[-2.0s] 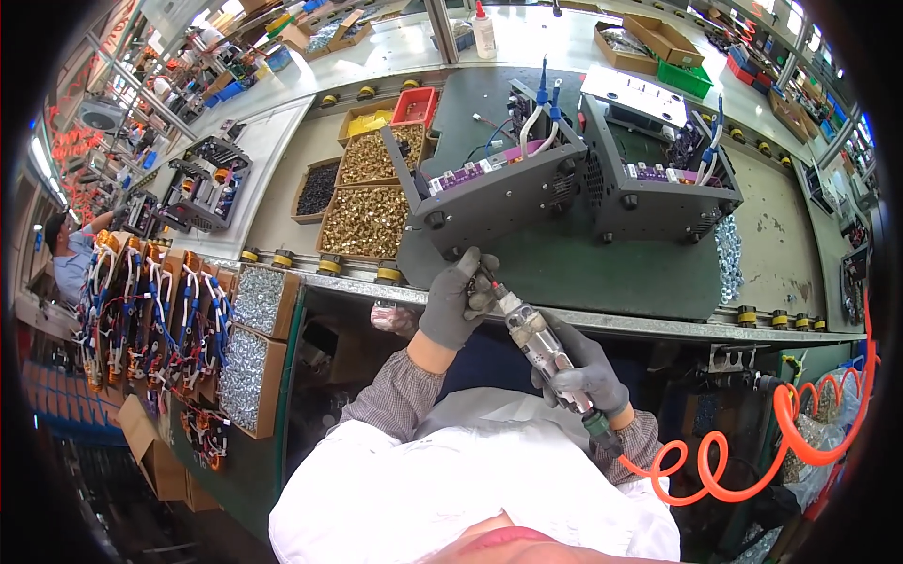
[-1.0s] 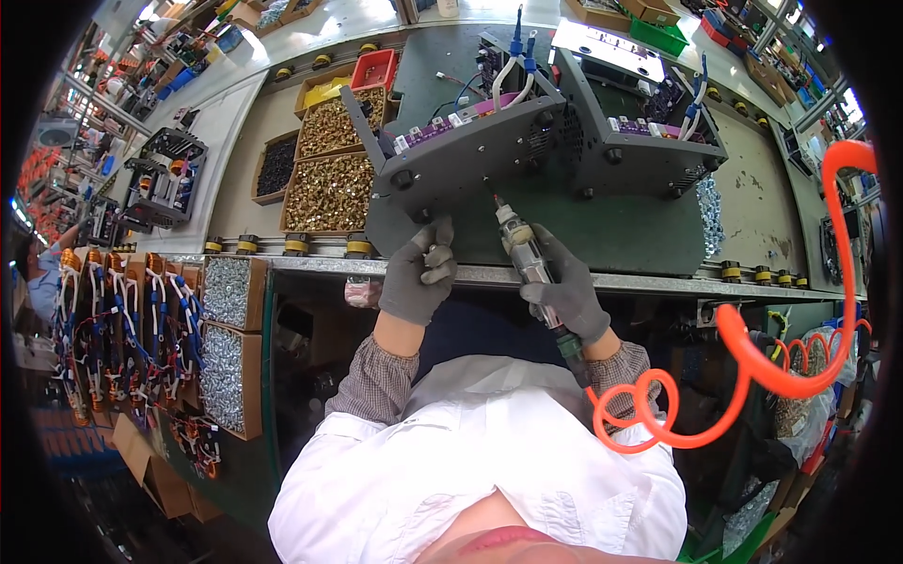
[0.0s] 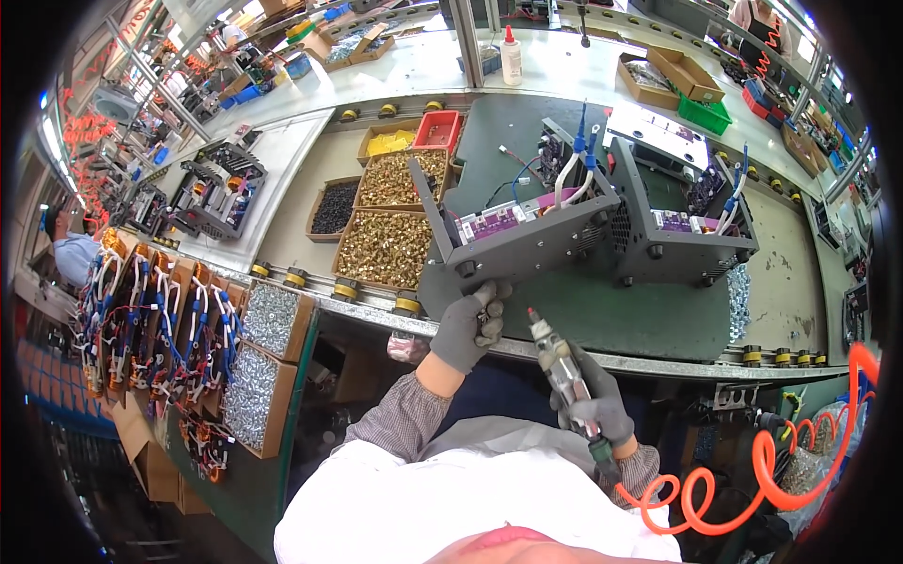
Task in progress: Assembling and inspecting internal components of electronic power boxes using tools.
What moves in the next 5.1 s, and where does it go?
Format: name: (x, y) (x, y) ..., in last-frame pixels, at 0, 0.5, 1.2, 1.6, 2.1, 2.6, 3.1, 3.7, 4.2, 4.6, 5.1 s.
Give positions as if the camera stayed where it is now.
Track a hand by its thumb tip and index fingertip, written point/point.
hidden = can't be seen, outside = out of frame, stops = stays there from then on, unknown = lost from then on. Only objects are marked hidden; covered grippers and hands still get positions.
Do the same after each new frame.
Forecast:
pneumatic screwdriver with orange coiled hose: (569, 384) (553, 396) (544, 396) (531, 373) (530, 373) (545, 392) (584, 411) (676, 390) (698, 374) (699, 361) (694, 353)
left hand: (488, 282)/(504, 293) (491, 290)/(505, 306) (485, 300)/(495, 308) (416, 237)/(433, 237) (452, 240)/(459, 232) (423, 295)/(439, 290) (519, 303)/(542, 314) (661, 295)/(655, 292) (697, 209)/(671, 206) (695, 218)/(664, 214) (681, 201)/(655, 200)
right hand: (572, 408)/(564, 343) (561, 430)/(546, 358) (544, 429)/(545, 348) (527, 405)/(535, 334) (521, 400)/(532, 334) (548, 419)/(538, 349) (593, 446)/(578, 369) (673, 427)/(680, 353) (703, 393)/(702, 331) (708, 383)/(702, 320) (697, 370)/(704, 311)

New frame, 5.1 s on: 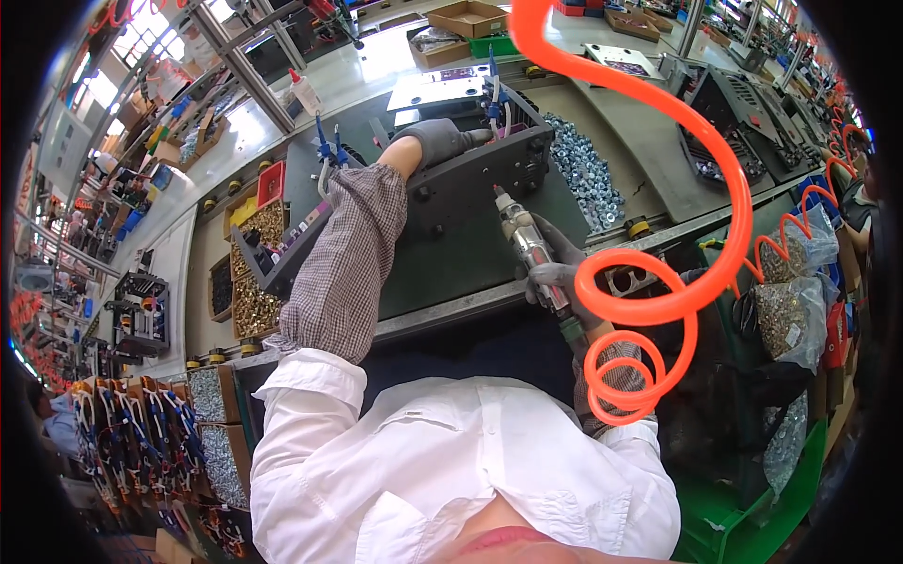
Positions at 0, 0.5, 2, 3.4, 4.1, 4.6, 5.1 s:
pneumatic screwdriver with orange coiled hose: (536, 259) (518, 301) (490, 283) (523, 304) (540, 277) (538, 274) (513, 324)
left hand: (472, 133)/(455, 146) (401, 207)/(422, 204) (404, 184)/(415, 178) (446, 219)/(463, 229) (425, 247)/(443, 245) (420, 244)/(439, 244) (428, 238)/(448, 248)
right hand: (540, 274)/(534, 216) (538, 327)/(504, 254) (491, 299)/(489, 238) (535, 324)/(516, 268) (547, 287)/(534, 244) (538, 279)/(527, 245) (532, 337)/(495, 285)

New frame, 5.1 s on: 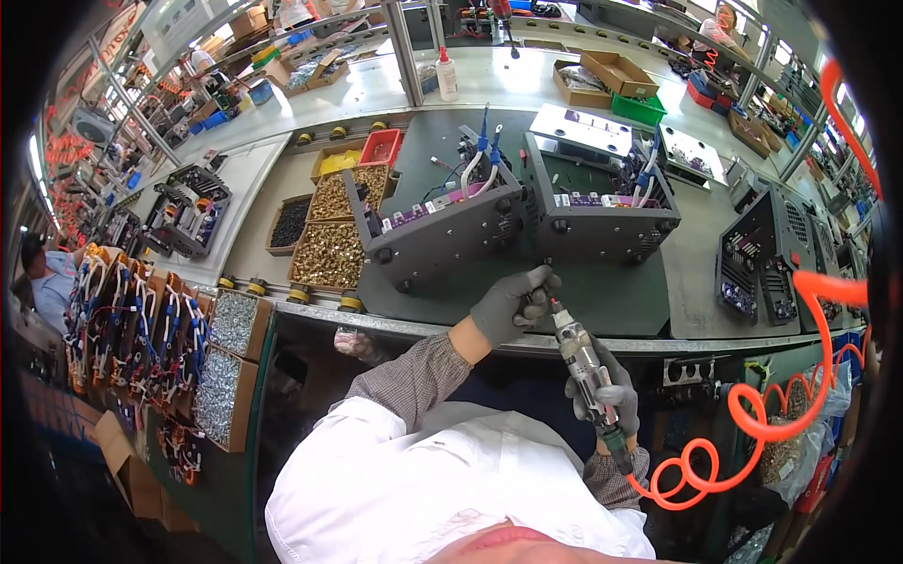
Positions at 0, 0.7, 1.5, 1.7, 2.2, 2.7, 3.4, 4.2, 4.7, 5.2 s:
pneumatic screwdriver with orange coiled hose: (588, 376) (580, 375) (581, 377) (582, 377) (583, 377) (582, 376) (583, 377) (591, 354) (575, 343) (580, 347)
left hand: (539, 269)/(551, 284) (531, 266)/(546, 284) (535, 276)/(547, 289) (536, 275)/(549, 287) (538, 275)/(551, 287) (540, 275)/(551, 288) (538, 275)/(550, 288) (551, 214)/(553, 198) (560, 213)/(562, 197) (412, 296)/(414, 274)
right hand: (605, 395)/(581, 336) (599, 397)/(576, 338) (594, 401)/(577, 343) (595, 401)/(578, 342) (593, 399)/(580, 337) (593, 398)/(580, 337) (593, 398)/(578, 337) (595, 375)/(589, 323) (574, 355)/(580, 307) (589, 355)/(599, 307)

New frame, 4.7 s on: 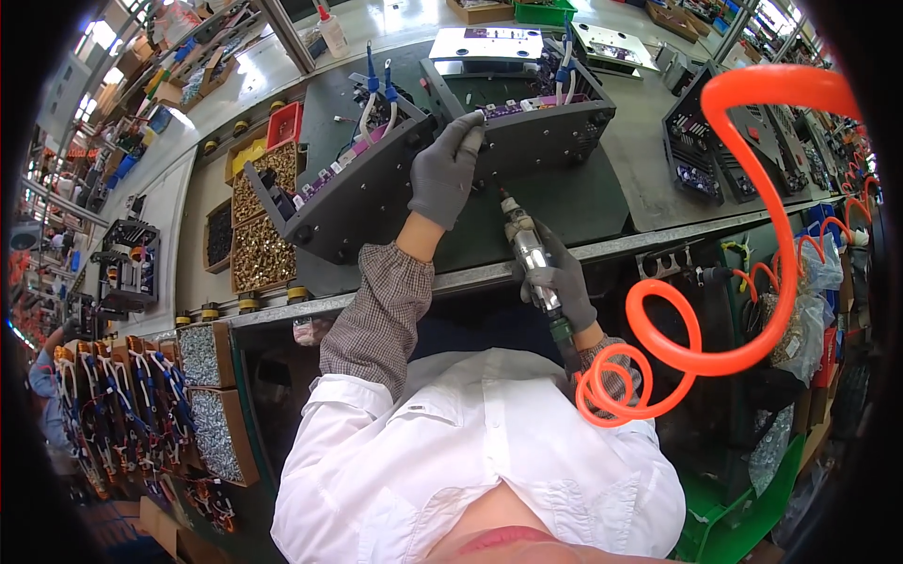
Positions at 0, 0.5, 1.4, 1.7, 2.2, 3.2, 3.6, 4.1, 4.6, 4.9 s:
pneumatic screwdriver with orange coiled hose: (533, 264) (540, 266) (608, 187) (623, 181) (623, 181) (587, 188) (621, 171) (609, 162) (604, 165) (572, 156)
dark gray power box chassis: (344, 183) (344, 183) (344, 183) (353, 185) (277, 235) (344, 192) (359, 187) (390, 183) stops
dark gray power box chassis: (525, 120) (525, 120) (525, 120) (523, 118) (496, 123) (480, 87) stops
left hand: (478, 131)/(476, 114) (347, 267)/(341, 244) (246, 195)/(232, 173) (270, 175)/(280, 183) (237, 277)/(254, 286) (426, 273)/(398, 235) (289, 242)/(273, 222) (330, 247)/(301, 218) (235, 243)/(235, 241) (265, 262)/(258, 248)
right hand: (536, 277)/(530, 223) (553, 271)/(551, 218) (612, 201)/(622, 170) (460, 101)/(470, 76) (438, 158)/(443, 141) (602, 204)/(589, 174) (597, 186)/(608, 157) (568, 168)/(589, 134) (546, 177)/(556, 148) (524, 178)/(539, 141)

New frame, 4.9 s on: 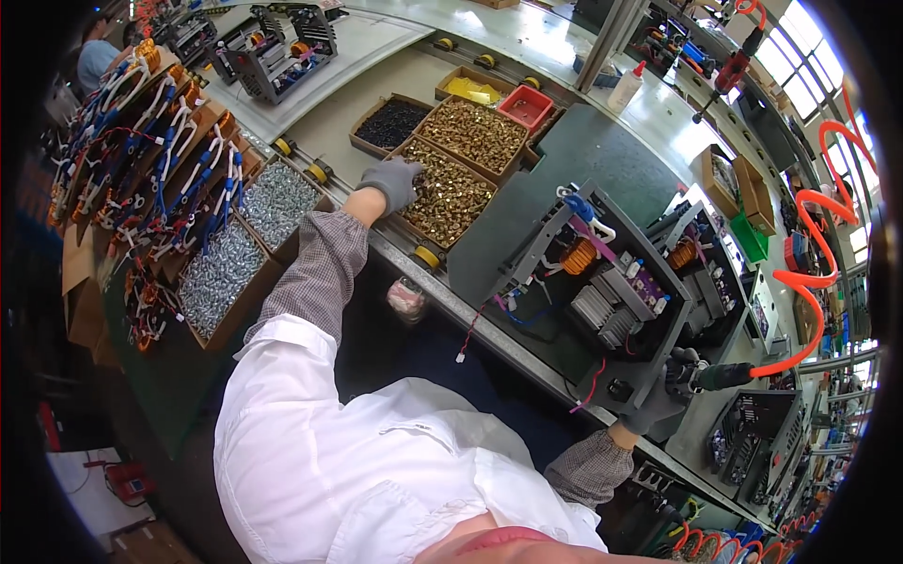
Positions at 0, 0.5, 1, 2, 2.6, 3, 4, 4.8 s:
pneumatic screwdriver with orange coiled hose: (691, 378) (670, 387) (670, 395) (693, 491) (681, 485) (782, 330) (708, 201) (775, 334)
left hand: (410, 190)/(413, 170) (409, 169)/(410, 160) (406, 140)/(413, 147) (578, 327)/(590, 357) (613, 343)/(626, 372) (604, 306)/(624, 277) (607, 256)/(601, 235) (577, 282)/(594, 309)
right hand: (658, 362)/(688, 351) (648, 364)/(671, 357) (648, 372)/(676, 363) (687, 492)/(739, 487) (673, 487)/(722, 481) (772, 308)/(785, 283) (665, 199)/(674, 179) (745, 325)/(770, 290)

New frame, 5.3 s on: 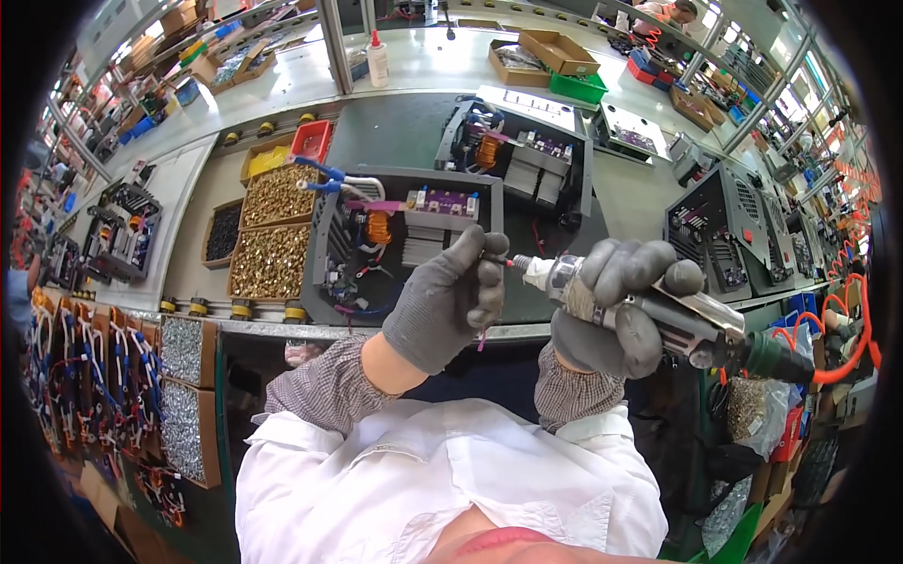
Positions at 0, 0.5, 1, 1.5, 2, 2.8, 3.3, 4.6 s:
pneumatic screwdriver with orange coiled hose: (656, 313) (614, 64) (565, 59) (544, 54) (614, 223) (605, 272) (674, 345) hidden
dark gray power box chassis: (409, 233) (409, 233) (409, 233) (409, 233) (409, 233) (409, 233) (409, 233) (326, 217)
dark gray power box chassis: (519, 162) (519, 162) (519, 162) (519, 162) (519, 162) (519, 162) (519, 162) (489, 178)
left hand: (464, 227)/(499, 243) (500, 145)/(510, 109) (501, 145)/(501, 115) (481, 157)/(498, 120) (224, 211)/(226, 215) (278, 201)/(277, 193) (281, 211)/(284, 195) (257, 265)/(276, 261)
right hand: (623, 319)/(689, 265) (576, 70)/(579, 55) (533, 73)/(534, 59) (519, 65)/(520, 61) (579, 227)/(582, 203) (565, 269)/(581, 250) (663, 337)/(683, 322) (547, 182)/(549, 193)

